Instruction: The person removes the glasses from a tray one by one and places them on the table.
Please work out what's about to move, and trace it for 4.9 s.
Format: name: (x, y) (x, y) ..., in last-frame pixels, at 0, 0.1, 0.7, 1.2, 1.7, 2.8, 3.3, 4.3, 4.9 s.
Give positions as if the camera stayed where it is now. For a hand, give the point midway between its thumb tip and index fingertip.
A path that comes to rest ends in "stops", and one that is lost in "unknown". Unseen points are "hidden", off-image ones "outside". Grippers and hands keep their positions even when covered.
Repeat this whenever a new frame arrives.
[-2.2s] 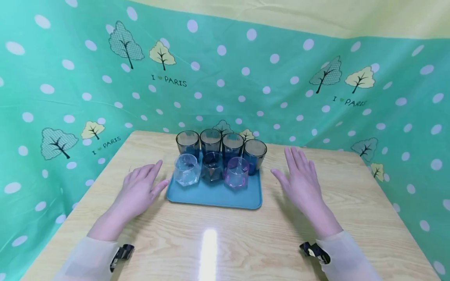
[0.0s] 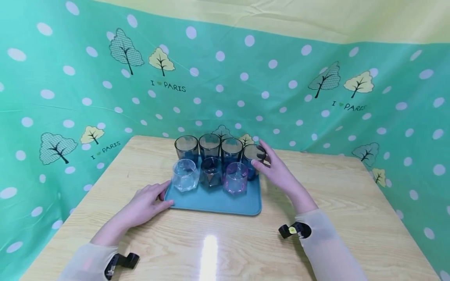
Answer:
tall smoky blue glass: (252, 161) (252, 161) (252, 161) (253, 161) (254, 162) (261, 158) (269, 156) (277, 157) (279, 159)
right hand: (254, 149) (254, 149) (252, 151) (251, 154) (251, 154) (260, 149) (269, 146) (278, 147) (279, 150)

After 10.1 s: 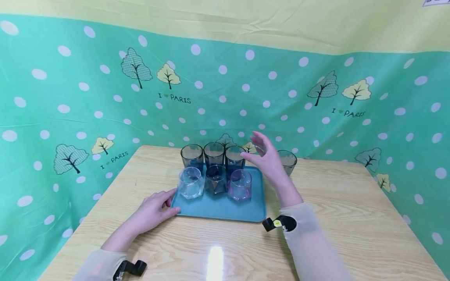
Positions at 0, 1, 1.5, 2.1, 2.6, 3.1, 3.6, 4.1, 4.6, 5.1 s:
tall smoky blue glass: (235, 161) (235, 161) (236, 160) (235, 161) (236, 161) (236, 161) (236, 160) (239, 155) (244, 149) (255, 144)
right hand: (246, 142) (233, 150) (232, 152) (232, 152) (231, 153) (231, 153) (232, 153) (236, 146) (242, 138) (253, 134)

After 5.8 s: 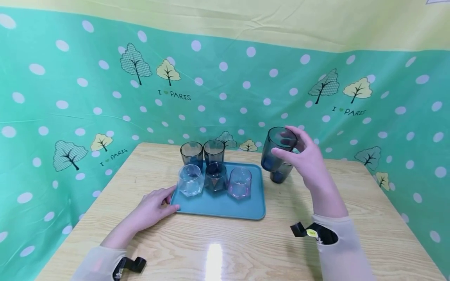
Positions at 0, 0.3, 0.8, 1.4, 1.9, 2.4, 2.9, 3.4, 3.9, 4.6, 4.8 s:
tall smoky blue glass: (278, 149) (286, 154) (297, 158) (317, 155) (317, 156) (313, 161) (308, 165) (307, 166) stops
right hand: (278, 137) (287, 142) (298, 146) (319, 144) (320, 144) (314, 150) (310, 153) (308, 155) (306, 157) stops

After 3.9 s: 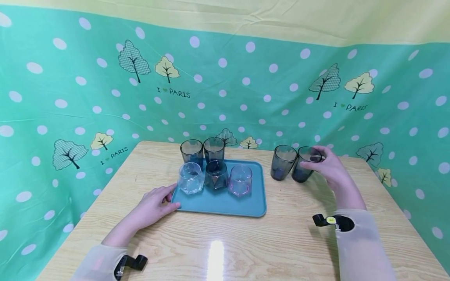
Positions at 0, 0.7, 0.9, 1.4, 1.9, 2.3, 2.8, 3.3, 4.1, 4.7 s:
right hand: (307, 154) (306, 155) (307, 155) (307, 153) (311, 146) (313, 138) (292, 128) (254, 126) (217, 131) (210, 138)

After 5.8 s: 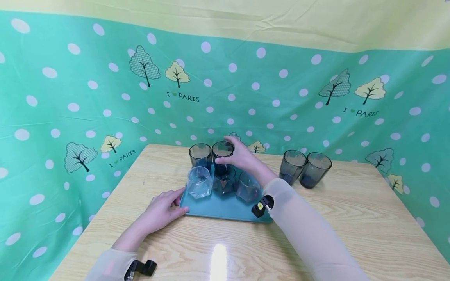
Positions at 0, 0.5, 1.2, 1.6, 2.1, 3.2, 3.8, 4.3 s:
tall smoky blue glass: (223, 156) (223, 156) (223, 157) (225, 157) (228, 152) (243, 142) (260, 144) (281, 147)
right hand: (217, 148) (217, 149) (218, 149) (219, 148) (223, 142) (244, 131) (263, 134) (285, 136)

